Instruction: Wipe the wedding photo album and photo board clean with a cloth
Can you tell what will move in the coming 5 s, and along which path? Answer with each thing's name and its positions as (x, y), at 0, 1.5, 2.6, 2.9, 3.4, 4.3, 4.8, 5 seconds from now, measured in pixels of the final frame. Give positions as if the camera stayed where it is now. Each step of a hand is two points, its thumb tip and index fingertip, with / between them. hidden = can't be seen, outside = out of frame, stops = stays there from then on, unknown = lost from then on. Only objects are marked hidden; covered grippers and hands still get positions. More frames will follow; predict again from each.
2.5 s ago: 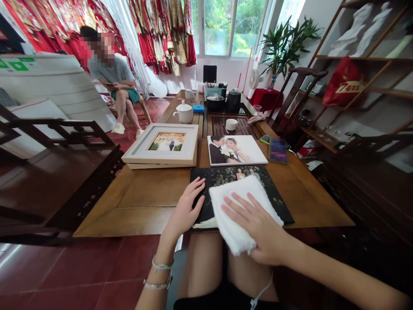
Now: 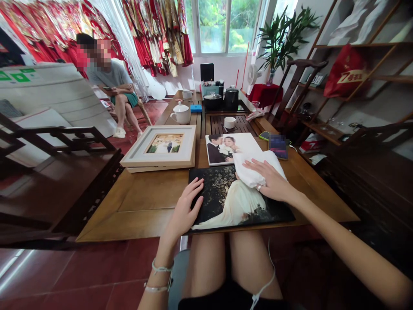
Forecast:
white cleaning cloth: (259, 170) (250, 210) (253, 194) (255, 166) (244, 220) (237, 218) (265, 173) (256, 199)
right hand: (257, 184)/(243, 165) (262, 242)/(229, 207) (259, 219)/(233, 191) (253, 179)/(241, 161) (263, 254)/(223, 216) (253, 254)/(215, 216) (258, 187)/(248, 166) (252, 227)/(233, 193)

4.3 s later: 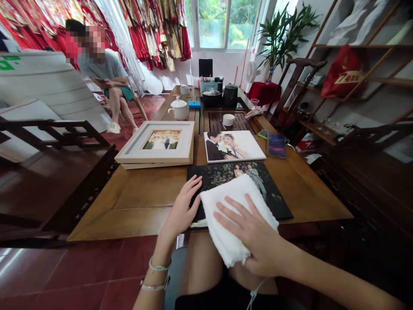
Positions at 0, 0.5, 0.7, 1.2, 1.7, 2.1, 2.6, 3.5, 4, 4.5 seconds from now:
white cleaning cloth: (237, 216) (265, 171) (255, 197) (244, 184) (227, 220) (224, 178) (227, 180) (233, 181) (233, 218) (248, 168)
right hand: (252, 251)/(215, 214) (257, 185)/(247, 164) (251, 225)/(232, 191) (227, 202)/(226, 174) (207, 249)/(203, 208) (209, 173)/(205, 173) unknown

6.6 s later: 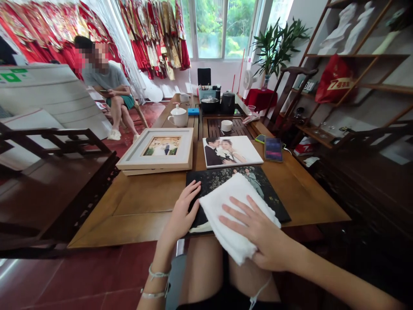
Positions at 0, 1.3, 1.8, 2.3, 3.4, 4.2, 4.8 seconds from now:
white cleaning cloth: (237, 214) (261, 181) (246, 220) (257, 201) (244, 182) (238, 215) (236, 193)
right hand: (256, 247)/(219, 218) (267, 201)/(248, 181) (259, 257)/(228, 219) (250, 225)/(236, 194) (243, 198)/(230, 179) (252, 248)/(221, 217) (222, 210)/(218, 186)

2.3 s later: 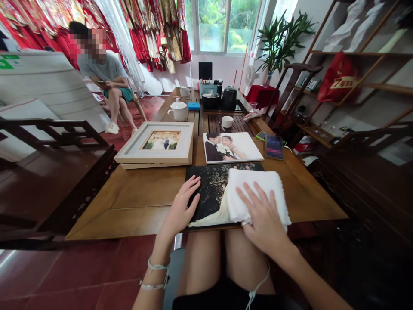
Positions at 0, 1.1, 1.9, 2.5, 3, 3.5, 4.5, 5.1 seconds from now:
white cleaning cloth: (257, 197) (244, 178) (237, 211) (236, 189) (230, 198) (231, 197) (210, 169) (225, 167)
right hand: (249, 221)/(236, 190) (242, 194)/(230, 175) (250, 243)/(220, 212) (221, 205)/(218, 182) (214, 219)/(212, 196) (222, 217)/(215, 201) (200, 167)/(195, 168) (217, 181)/(208, 163)

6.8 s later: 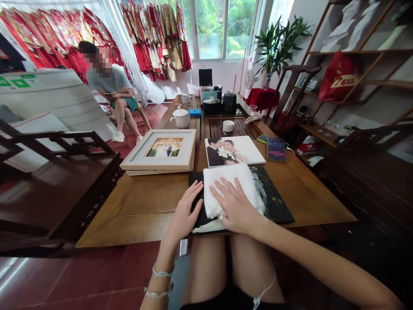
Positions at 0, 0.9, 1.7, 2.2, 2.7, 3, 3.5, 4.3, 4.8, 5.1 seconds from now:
white cleaning cloth: (232, 189) (234, 186) (248, 170) (268, 204) (230, 189) (224, 224) (292, 196) (336, 223) stops
dark wedding photo board with white back: (237, 198) (237, 198) (237, 198) (237, 198) (237, 198) (236, 200) (229, 204) (218, 205) (247, 180) (216, 202)
left hand: (202, 199)/(206, 185) (202, 199)/(206, 186) (202, 200)/(206, 187) (203, 199)/(207, 187) (182, 187)/(180, 179) (182, 187)/(184, 183) (193, 201)/(176, 182) (159, 210)/(157, 187) (190, 209)/(187, 195) (165, 213)/(165, 207)
right hand: (219, 209)/(209, 185) (229, 210)/(213, 184) (240, 184)/(233, 164) (280, 230)/(252, 201) (225, 211)/(210, 186) (247, 253)/(211, 234) (296, 226)/(291, 195) (245, 241)/(228, 217) (289, 192)/(299, 178) (275, 237)/(272, 211)

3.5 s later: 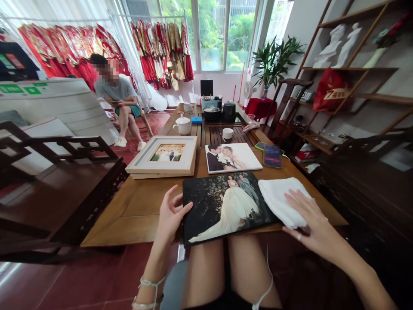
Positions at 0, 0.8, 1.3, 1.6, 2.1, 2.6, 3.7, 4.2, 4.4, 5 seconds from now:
white cleaning cloth: (286, 200) (309, 214) (309, 214) (309, 214) (291, 196) (298, 204) (279, 195) (293, 187) (307, 186) (263, 187)
dark wedding photo board with white back: (228, 206) (217, 205) (245, 184) (216, 203) (201, 217) (226, 209) (232, 203) (235, 201) stops
left hand: (195, 202)/(179, 185) (167, 206)/(164, 187) (192, 209)/(189, 197) (169, 213)/(168, 208) (163, 215)/(164, 213) (194, 199)/(191, 200) (203, 203)/(193, 194) (206, 201)/(200, 183) (207, 197)/(210, 185) (212, 206)/(209, 188)
right hand: (291, 228)/(285, 199) (241, 236)/(226, 212) (280, 194)/(290, 182) (269, 236)/(267, 212) (290, 211)/(283, 194) (313, 201)/(301, 198) (300, 190)/(280, 186) (313, 184)/(301, 177) (307, 197)/(317, 182) (275, 206)/(262, 186)

